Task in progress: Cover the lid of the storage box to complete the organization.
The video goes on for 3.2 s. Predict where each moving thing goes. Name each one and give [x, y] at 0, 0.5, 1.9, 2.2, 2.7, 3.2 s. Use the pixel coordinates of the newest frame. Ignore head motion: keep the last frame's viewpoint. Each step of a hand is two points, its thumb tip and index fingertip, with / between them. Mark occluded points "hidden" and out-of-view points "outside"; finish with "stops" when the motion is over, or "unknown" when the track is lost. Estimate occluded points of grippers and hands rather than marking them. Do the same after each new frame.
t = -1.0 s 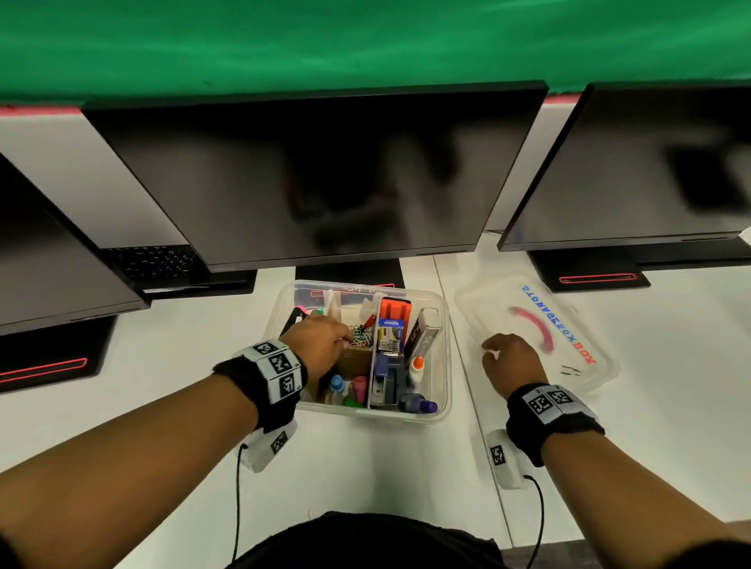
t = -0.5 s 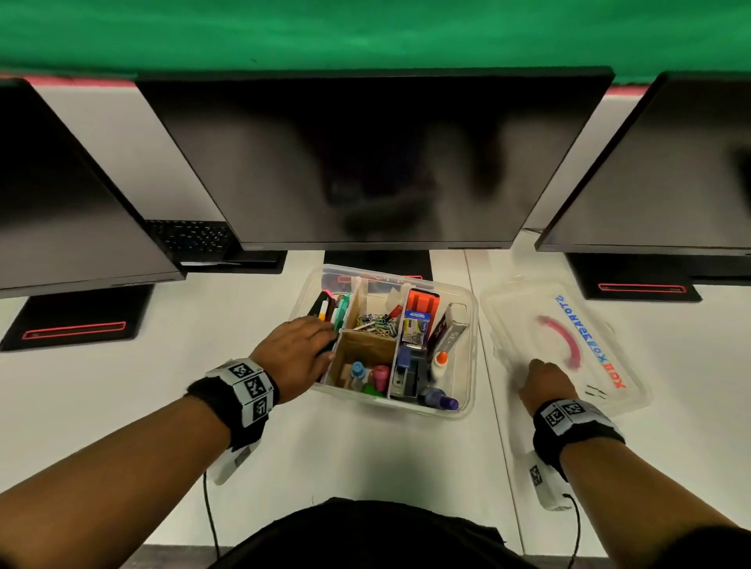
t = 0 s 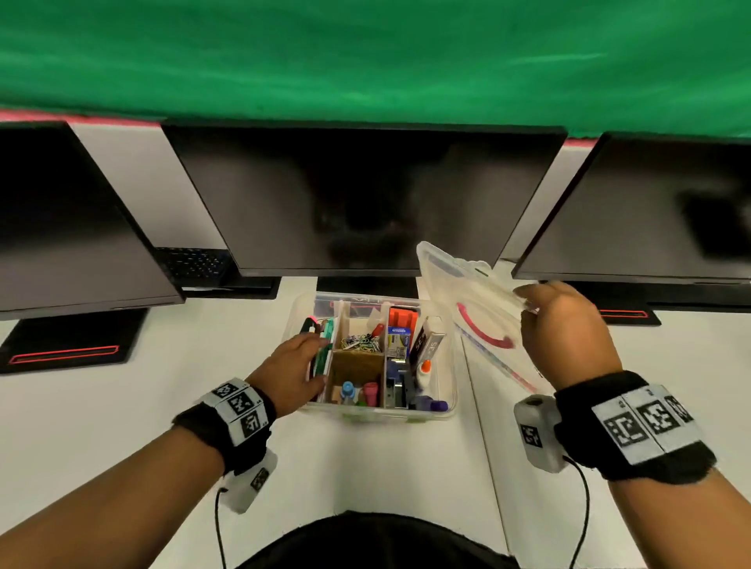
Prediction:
clear plastic storage box lid with pink handle: [481, 317] [394, 309] [368, 351] stops
left hand: [329, 371]/[329, 337] [300, 288]/[302, 279] [283, 336]/[283, 318] [282, 339]/[276, 319] [362, 418]/[359, 346] [363, 422]/[358, 344]
right hand: [534, 311]/[515, 288] [467, 255]/[471, 245] [448, 351]/[459, 337] [448, 351]/[458, 352] [381, 356]/[379, 299] [386, 355]/[378, 300]

